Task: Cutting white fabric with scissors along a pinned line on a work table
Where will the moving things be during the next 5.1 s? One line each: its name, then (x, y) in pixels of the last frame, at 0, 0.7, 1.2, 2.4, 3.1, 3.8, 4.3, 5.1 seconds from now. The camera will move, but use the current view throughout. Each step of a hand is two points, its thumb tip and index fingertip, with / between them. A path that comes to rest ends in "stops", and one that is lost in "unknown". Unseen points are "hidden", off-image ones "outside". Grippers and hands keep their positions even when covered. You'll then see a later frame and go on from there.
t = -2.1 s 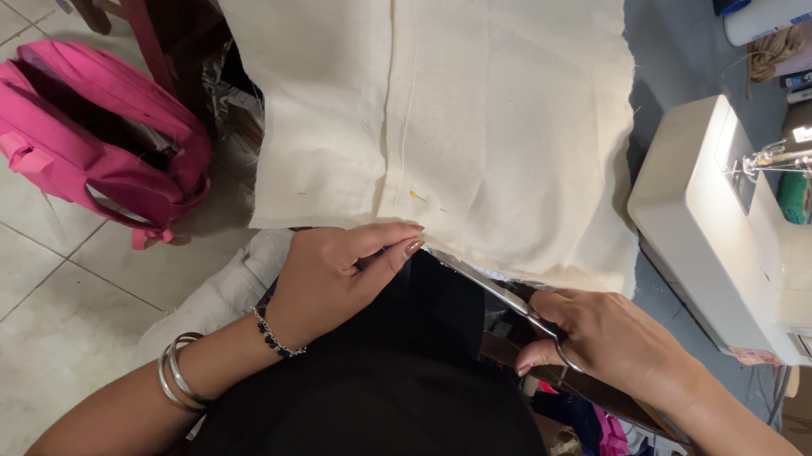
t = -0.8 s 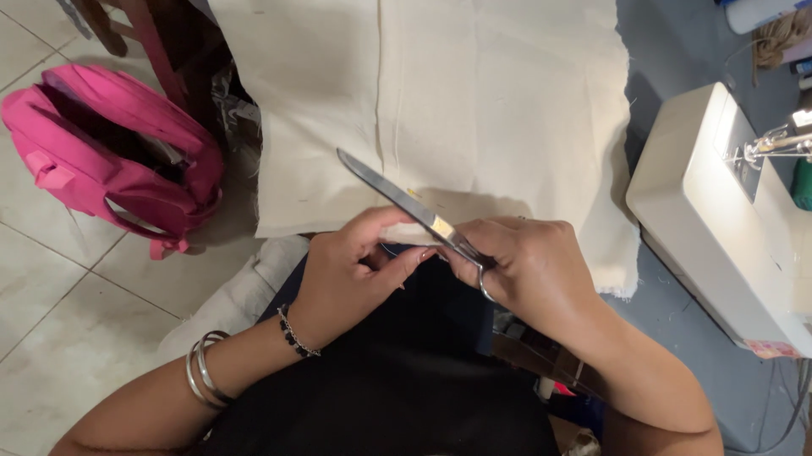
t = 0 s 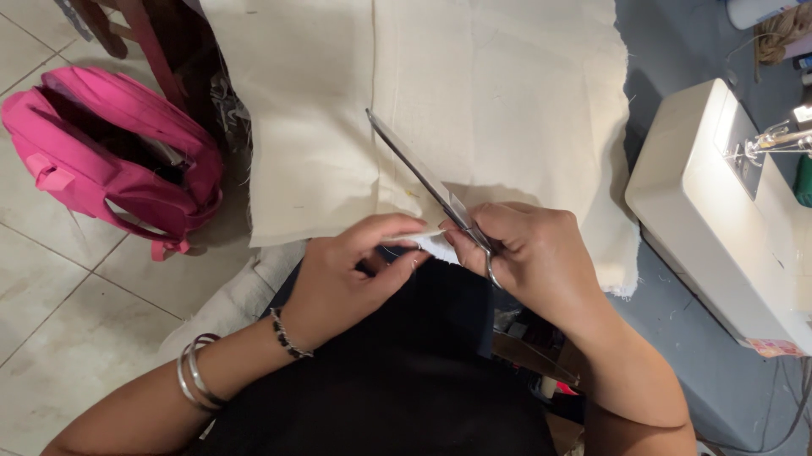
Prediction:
silver metal scissors: (447, 203) (507, 305) (503, 298) (504, 296) (410, 241) (429, 199) (430, 218) (499, 299)
pinned off-white fabric piece: (434, 108) (425, 114) (419, 112) (412, 116) (425, 111) (424, 109) (427, 104) (398, 109)
left hand: (415, 256)/(421, 225) (401, 244)/(406, 237) (398, 248)/(404, 238) (388, 249)/(397, 241) (400, 254)/(393, 241) (408, 259)/(416, 234) (386, 252)/(386, 237) (370, 251)/(380, 243)
right hand: (450, 236)/(470, 246) (506, 370)/(566, 336) (502, 363)/(554, 330) (513, 360)/(563, 328) (439, 258)/(433, 243) (440, 226)/(483, 251) (438, 244)/(456, 252) (500, 369)/(558, 328)

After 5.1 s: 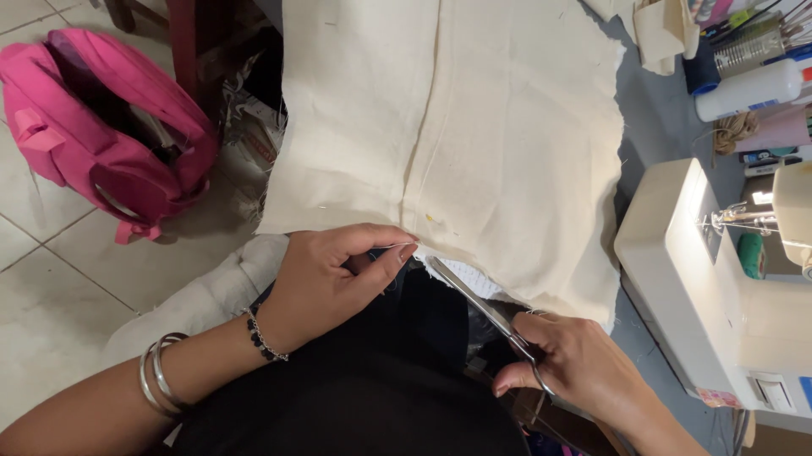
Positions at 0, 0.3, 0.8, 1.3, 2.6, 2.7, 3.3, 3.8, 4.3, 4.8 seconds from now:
silver metal scissors: (496, 319) (493, 316) (495, 318) (493, 318) (491, 320) (488, 319) (482, 318) (416, 245) (438, 206) (497, 305)
pinned off-white fabric piece: (452, 129) (451, 130) (451, 130) (452, 129) (452, 130) (452, 130) (451, 131) (461, 135) (471, 132) (463, 126)
left hand: (403, 254)/(411, 248) (403, 256)/(412, 248) (402, 257)/(411, 250) (401, 258)/(409, 251) (400, 256)/(409, 252) (402, 257)/(409, 252) (400, 256)/(408, 255) (405, 262)/(394, 252) (404, 269)/(404, 223) (385, 250)/(392, 241)
right hand: (491, 387)/(549, 352) (488, 381)/(544, 348) (497, 395)/(552, 354) (496, 392)/(545, 356) (494, 399)/(537, 356) (489, 391)/(537, 355) (490, 382)/(539, 359) (438, 273)/(443, 254) (449, 241)/(464, 247) (489, 406)/(509, 335)

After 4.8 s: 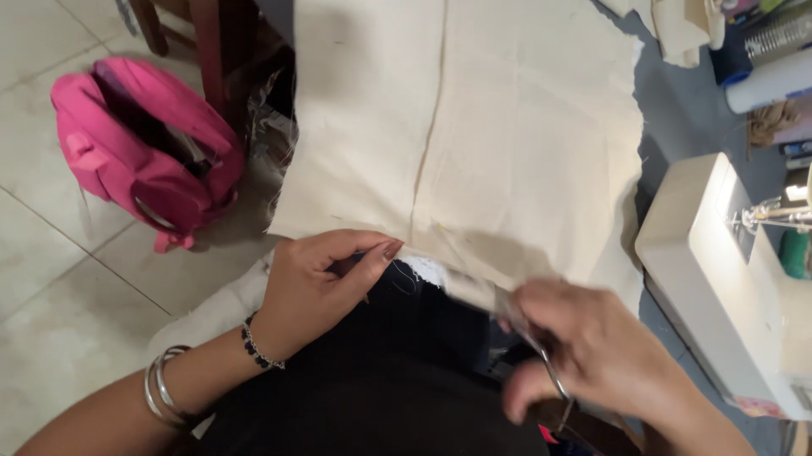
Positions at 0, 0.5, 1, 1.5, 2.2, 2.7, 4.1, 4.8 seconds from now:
silver metal scissors: (505, 308) (500, 316) (498, 310) (534, 312) (437, 222) (449, 219) (468, 199) (545, 275)
pinned off-white fabric piece: (464, 132) (446, 138) (440, 137) (451, 126) (509, 154) (495, 144) (498, 141) (476, 147)
left hand: (391, 255)/(398, 246) (390, 256)/(397, 254) (387, 257)/(397, 251) (394, 250)/(400, 245) (416, 299)/(417, 286) (421, 260)/(413, 247) (390, 231)/(398, 223) (406, 270)/(411, 263)
right hand: (497, 408)/(517, 338) (502, 390)/(549, 358) (503, 378)/(540, 349) (526, 391)/(521, 333) (436, 254)/(438, 252) (444, 260)/(440, 254) (454, 245)/(455, 237) (515, 388)/(525, 322)

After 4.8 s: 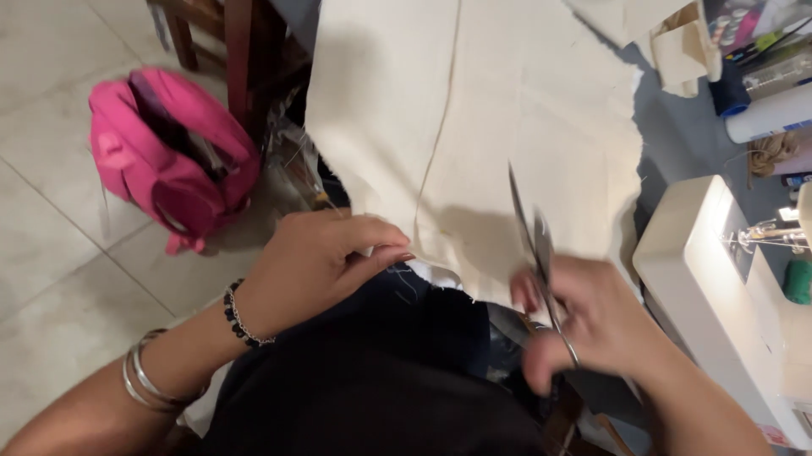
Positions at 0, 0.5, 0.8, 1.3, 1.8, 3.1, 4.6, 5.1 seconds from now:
silver metal scissors: (539, 266) (481, 325) (480, 321) (481, 317) (481, 314) (479, 314) (538, 124) (538, 124)
pinned off-white fabric piece: (477, 139) (454, 155) (452, 152) (454, 150) (456, 148) (452, 149) (487, 137) (494, 143)
left hand: (407, 253)/(412, 247) (394, 265)/(396, 262) (393, 264)/(394, 263) (391, 260)/(395, 261) (384, 264)/(393, 264) (382, 256)/(387, 257) (405, 272)/(395, 254) (399, 263)/(398, 259)
right hand: (506, 372)/(520, 313) (494, 402)/(531, 369) (489, 389)/(533, 359) (494, 385)/(532, 360) (493, 383)/(536, 350) (494, 377)/(540, 346) (425, 246)/(415, 245) (425, 244)/(422, 243)

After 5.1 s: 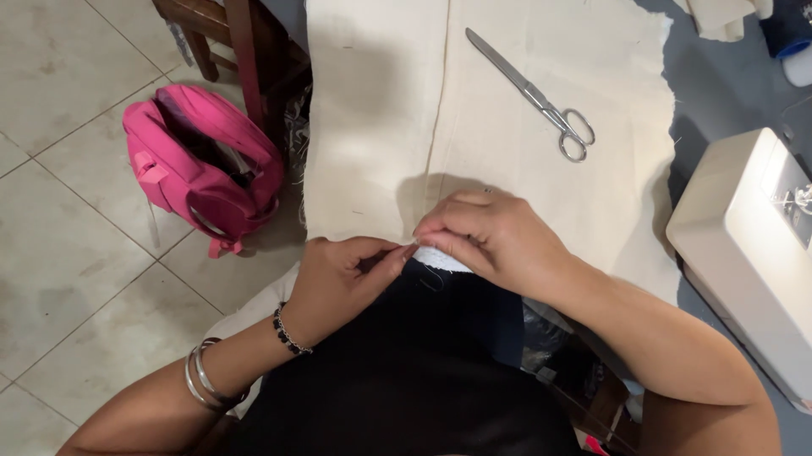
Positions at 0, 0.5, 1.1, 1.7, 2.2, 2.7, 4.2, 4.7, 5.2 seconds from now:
silver metal scissors: (534, 96) (534, 96) (536, 100) (542, 107) (530, 349) (500, 308) (409, 202) (420, 192) (459, 235)
pinned off-white fabric piece: (490, 124) (498, 120) (472, 124) (444, 144) (427, 150) (422, 142) (465, 126) (473, 123) (464, 127)
left hand: (406, 255)/(405, 252) (391, 246)/(366, 230) (382, 233)/(384, 237) (371, 239)/(374, 245) (373, 247)/(375, 255) (368, 251)/(376, 253) (395, 257)/(391, 258) (383, 254)/(372, 248) (368, 240)/(369, 237)
right hand: (424, 236)/(422, 235) (430, 228)/(432, 231) (565, 138)/(556, 108) (585, 158)/(573, 121) (569, 436)/(544, 357) (515, 378)/(532, 333) (417, 250)/(420, 245) (429, 236)/(430, 232) (464, 342)/(513, 279)

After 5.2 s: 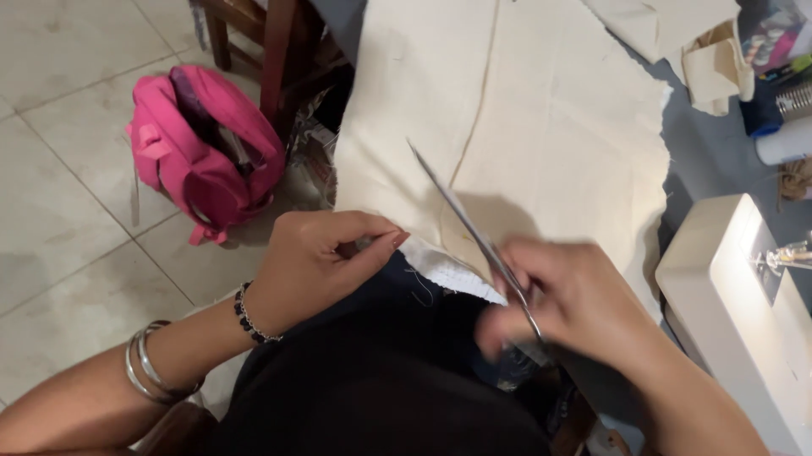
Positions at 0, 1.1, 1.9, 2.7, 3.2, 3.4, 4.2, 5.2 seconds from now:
silver metal scissors: (483, 248) (482, 314) (477, 315) (524, 147) (524, 147) (524, 147) (524, 147) (532, 154)
pinned off-white fabric piece: (505, 149) (463, 150) (463, 151) (484, 151) (476, 148) (476, 152) (474, 155) (483, 163)
left hand: (398, 241)/(397, 239) (387, 247)/(387, 253) (385, 245)/(378, 255) (391, 248)/(389, 248) (396, 262)/(387, 256) (388, 254)/(383, 249) (375, 238)/(384, 236) (376, 244)/(382, 228)
right hand: (473, 352)/(527, 296) (487, 387)/(529, 357) (482, 389)/(524, 356) (453, 259)/(446, 218) (409, 243)/(404, 246) (412, 240)/(409, 243) (466, 219)/(453, 204) (563, 203)/(558, 150)

